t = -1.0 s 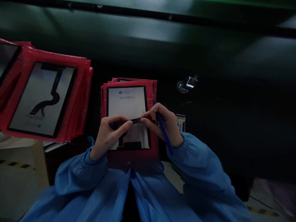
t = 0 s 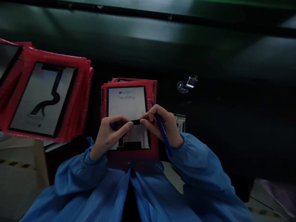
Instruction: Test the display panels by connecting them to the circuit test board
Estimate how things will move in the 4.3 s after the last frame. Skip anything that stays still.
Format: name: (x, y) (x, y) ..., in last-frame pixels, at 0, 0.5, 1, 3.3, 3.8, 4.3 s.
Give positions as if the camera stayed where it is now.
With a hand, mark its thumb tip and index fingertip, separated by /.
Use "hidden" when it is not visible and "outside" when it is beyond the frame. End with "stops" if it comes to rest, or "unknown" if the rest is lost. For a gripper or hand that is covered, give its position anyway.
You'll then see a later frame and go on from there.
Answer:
display panel with black flex cable: (128, 118) (128, 118) (125, 120) (114, 127) (114, 125) (114, 121)
blue pen-shaped pry tool: (162, 128) (161, 128) (166, 129) (186, 127) (145, 139) (166, 177)
left hand: (132, 123)/(130, 130) (136, 123)/(136, 132) (118, 121)/(121, 120) (92, 117)/(92, 116) unknown
right hand: (139, 121)/(151, 122) (139, 121)/(152, 122) (150, 118)/(154, 116) (178, 118)/(174, 114) (138, 144)/(137, 137) (159, 144)/(154, 142)

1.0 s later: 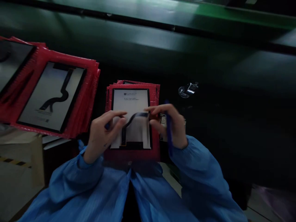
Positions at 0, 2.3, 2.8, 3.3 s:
display panel with black flex cable: (131, 119) (117, 127) (118, 124) (120, 120)
blue pen-shaped pry tool: (169, 129) (186, 130) (146, 139) (168, 175)
left hand: (124, 120)/(125, 119) (97, 116)/(97, 114) unknown
right hand: (155, 118)/(158, 117) (179, 121)/(175, 118) (140, 144)/(139, 137) (161, 144)/(157, 141)

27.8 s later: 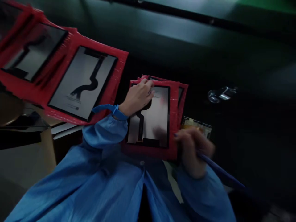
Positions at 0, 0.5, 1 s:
blue pen-shaped pry tool: (217, 168) (179, 74) (106, 57)
right hand: (162, 132)/(170, 133) (145, 51)/(139, 49) (88, 56)/(97, 55)

